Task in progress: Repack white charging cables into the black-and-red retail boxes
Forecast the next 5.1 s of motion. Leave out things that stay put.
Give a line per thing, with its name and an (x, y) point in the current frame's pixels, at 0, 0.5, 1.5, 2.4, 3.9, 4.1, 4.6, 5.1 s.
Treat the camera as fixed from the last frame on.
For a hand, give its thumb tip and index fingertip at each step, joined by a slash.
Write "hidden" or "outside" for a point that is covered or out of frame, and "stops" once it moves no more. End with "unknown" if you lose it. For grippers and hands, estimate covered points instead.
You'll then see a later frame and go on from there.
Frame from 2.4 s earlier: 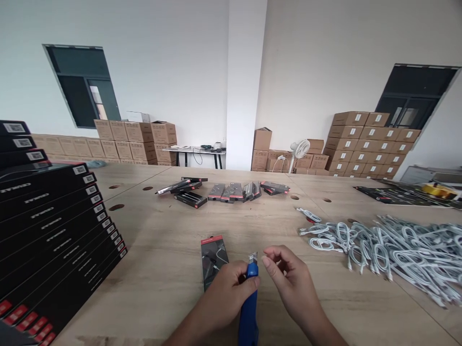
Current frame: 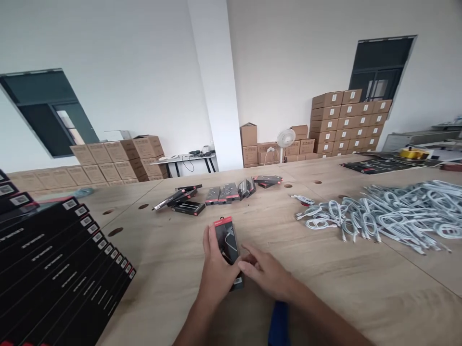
blue utility knife: (279, 324) (279, 324) (239, 267) (240, 258) (242, 266) (257, 257) (273, 252) (285, 247)
black-and-red retail box: (228, 250) (228, 255) hidden (213, 239) hidden (224, 246) (238, 259) (248, 245)
left hand: (239, 254)/(212, 223) (224, 240)/(237, 234) unknown
right hand: (239, 259)/(236, 245) (245, 268)/(238, 240) (247, 278)/(235, 256) (240, 267)/(235, 248) (243, 273)/(233, 263) (256, 247)/(250, 243) (261, 245)/(268, 250) (259, 243)/(268, 263)

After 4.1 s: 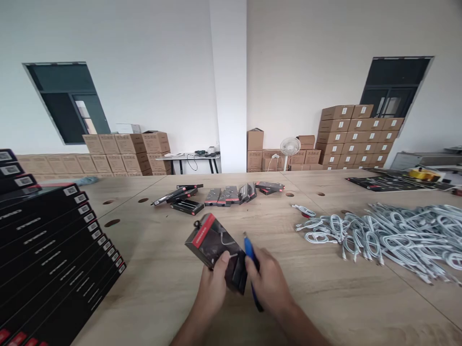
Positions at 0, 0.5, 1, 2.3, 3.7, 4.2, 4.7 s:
blue utility knife: (252, 267) (270, 265) (285, 264) stops
black-and-red retail box: (218, 251) (232, 266) (243, 253) (241, 265) hidden hidden (233, 243)
left hand: (225, 249)/(229, 247) (213, 240)/(241, 254) (243, 266)/(251, 260) (236, 276)/(245, 275) unknown
right hand: (251, 256)/(246, 251) (256, 254)/(264, 261) (255, 252)/(263, 275) (272, 240)/(264, 233) unknown

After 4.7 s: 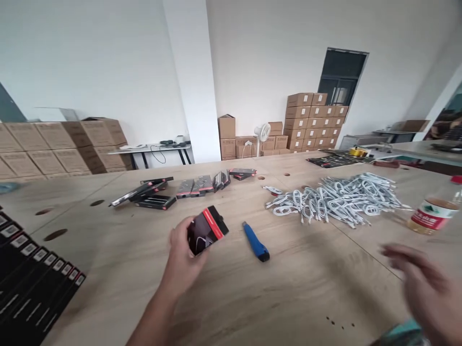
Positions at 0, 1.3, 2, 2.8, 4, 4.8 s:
black-and-red retail box: (206, 231) (189, 256) (188, 258) (194, 255) (184, 256) (166, 266)
left hand: (211, 245)/(196, 220) (214, 265)/(230, 242) (218, 267)/(225, 244) (222, 266)/(231, 241) (214, 256)/(213, 231) (200, 256)/(207, 227)
right hand: (358, 242)/(354, 242) (222, 261)/(215, 251) (222, 260)/(213, 252) (224, 254)/(216, 247) (226, 246)/(214, 242) (238, 222)/(241, 224)

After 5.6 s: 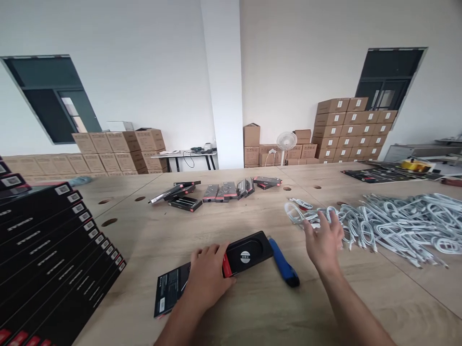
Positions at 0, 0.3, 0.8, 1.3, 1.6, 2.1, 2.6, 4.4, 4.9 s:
black-and-red retail box: (186, 283) (188, 279) (208, 266) (214, 246) (228, 261) (240, 270) (240, 281) (100, 189) outside
coiled white charging cable: (303, 215) (310, 223) (310, 223) (310, 223) (310, 223) hidden hidden hidden hidden
black inner tray: (248, 253) (249, 244) (239, 250) hidden hidden hidden hidden hidden hidden
left hand: (231, 277)/(229, 243) (229, 267)/(229, 236) (236, 264)/(235, 227) (228, 247)/(213, 237) (228, 253)/(216, 233) (222, 254)/(223, 249) (225, 265)/(237, 257) (86, 239)/(102, 194) outside
right hand: (302, 220)/(306, 214) (276, 231)/(269, 224) (249, 252)/(242, 238) (250, 257)/(247, 241) (243, 272)/(247, 242) (259, 259)/(253, 255) (258, 262)/(250, 254) unknown

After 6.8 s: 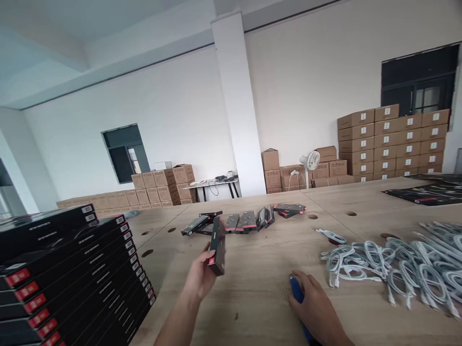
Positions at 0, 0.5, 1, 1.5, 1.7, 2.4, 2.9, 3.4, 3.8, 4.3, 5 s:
blue utility knife: (298, 296) (284, 287) (257, 312) (258, 313) (256, 314) (258, 312) (259, 314) (263, 302) (300, 272) (274, 295) (267, 302)
black-and-red retail box: (217, 245) (235, 275) (242, 285) (243, 284) (243, 284) (244, 283) (244, 284) (251, 289) (276, 315) (249, 284) (242, 275)
left hand: (220, 253)/(220, 241) (223, 282)/(240, 263) (233, 269)/(250, 275) (233, 270)/(252, 275) (233, 269)/(252, 273) (232, 269)/(251, 272) (232, 268)/(252, 273) (240, 270)/(260, 281) (263, 282)/(282, 311) (240, 271)/(257, 276) (254, 291)/(247, 259)
right hand: (295, 291)/(292, 272) (287, 294)/(279, 278) (271, 317)/(261, 300) (269, 316)/(260, 301) (267, 316)/(258, 302) (268, 316)/(259, 301) (268, 317)/(258, 302) (272, 307)/(264, 292) (298, 277)/(302, 263) (280, 298)/(275, 284) (272, 312)/(267, 302)

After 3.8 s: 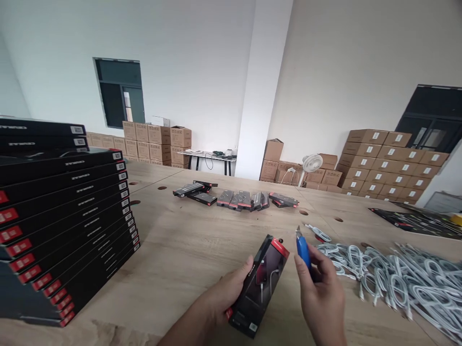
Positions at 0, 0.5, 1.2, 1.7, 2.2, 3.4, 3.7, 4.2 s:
blue utility knife: (304, 253) (269, 268) (260, 273) (277, 281) (295, 311) (312, 322) (312, 322) hidden
black-and-red retail box: (260, 285) (239, 254) (234, 245) (248, 260) (245, 266) (251, 310) (259, 321) (240, 294)
clear plastic wrapper: hidden hidden hidden hidden hidden hidden (270, 274) (267, 301)
left hand: (253, 255)/(265, 283) (233, 241)/(246, 249) (246, 261)/(241, 232) (261, 283)/(261, 258) (238, 248)/(249, 256) (256, 284)/(258, 309) (265, 318)/(266, 322) (239, 286)/(258, 290)
right hand: (293, 257)/(297, 246) (267, 271)/(264, 259) (258, 282)/(254, 273) (274, 259)/(274, 259) (277, 266)/(281, 274) (279, 284)/(278, 249) (279, 268)/(285, 285) (265, 272)/(269, 282)

